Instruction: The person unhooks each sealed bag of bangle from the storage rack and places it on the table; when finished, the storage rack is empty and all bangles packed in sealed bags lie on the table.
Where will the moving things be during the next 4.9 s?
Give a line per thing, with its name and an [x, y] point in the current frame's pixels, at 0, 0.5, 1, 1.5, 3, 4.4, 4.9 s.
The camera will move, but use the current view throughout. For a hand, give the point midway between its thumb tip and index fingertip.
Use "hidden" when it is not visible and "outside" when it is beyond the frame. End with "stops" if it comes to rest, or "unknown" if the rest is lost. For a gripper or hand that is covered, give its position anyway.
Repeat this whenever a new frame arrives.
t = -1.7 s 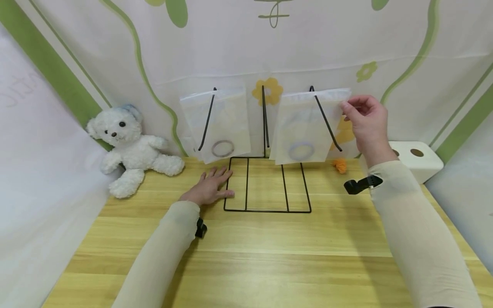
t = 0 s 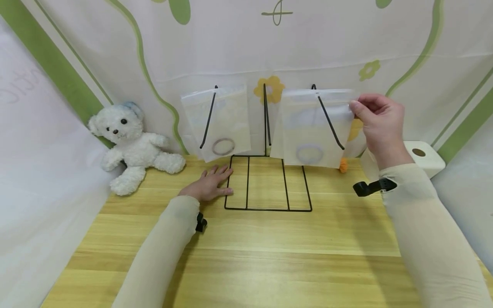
sealed bag with purple bangle: [316, 131] [319, 136] [320, 145] [321, 154] [325, 175] [355, 212] [367, 210]
right hand: [355, 100] [358, 105] [360, 115] [364, 125] [378, 150] [409, 189] [412, 172]

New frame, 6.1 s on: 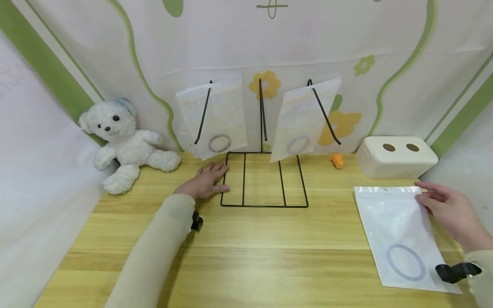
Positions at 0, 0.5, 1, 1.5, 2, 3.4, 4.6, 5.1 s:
sealed bag with purple bangle: [400, 237] [399, 240] [400, 240] [398, 239] [384, 240] stops
right hand: [423, 190] [417, 200] [416, 200] [415, 198] [413, 190] [366, 137] [341, 99] [341, 94]

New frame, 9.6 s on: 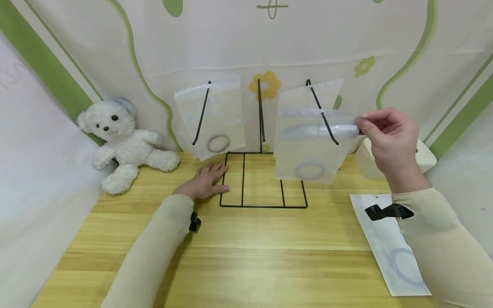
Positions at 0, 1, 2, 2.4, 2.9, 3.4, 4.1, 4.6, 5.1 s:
sealed bag with purple bangle: [315, 145] [320, 160] [326, 174] [331, 179] [345, 200] [334, 215] [331, 224] [332, 235] [332, 239]
right hand: [363, 120] [374, 135] [383, 151] [391, 157] [402, 178] [373, 179] [357, 179] [348, 189] [346, 195]

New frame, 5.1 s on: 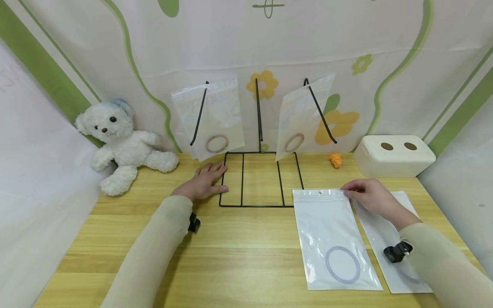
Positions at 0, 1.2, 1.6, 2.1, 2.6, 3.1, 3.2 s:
right hand: [345, 193] [347, 191] [348, 178] [352, 152] [351, 122] [346, 97] [344, 93]

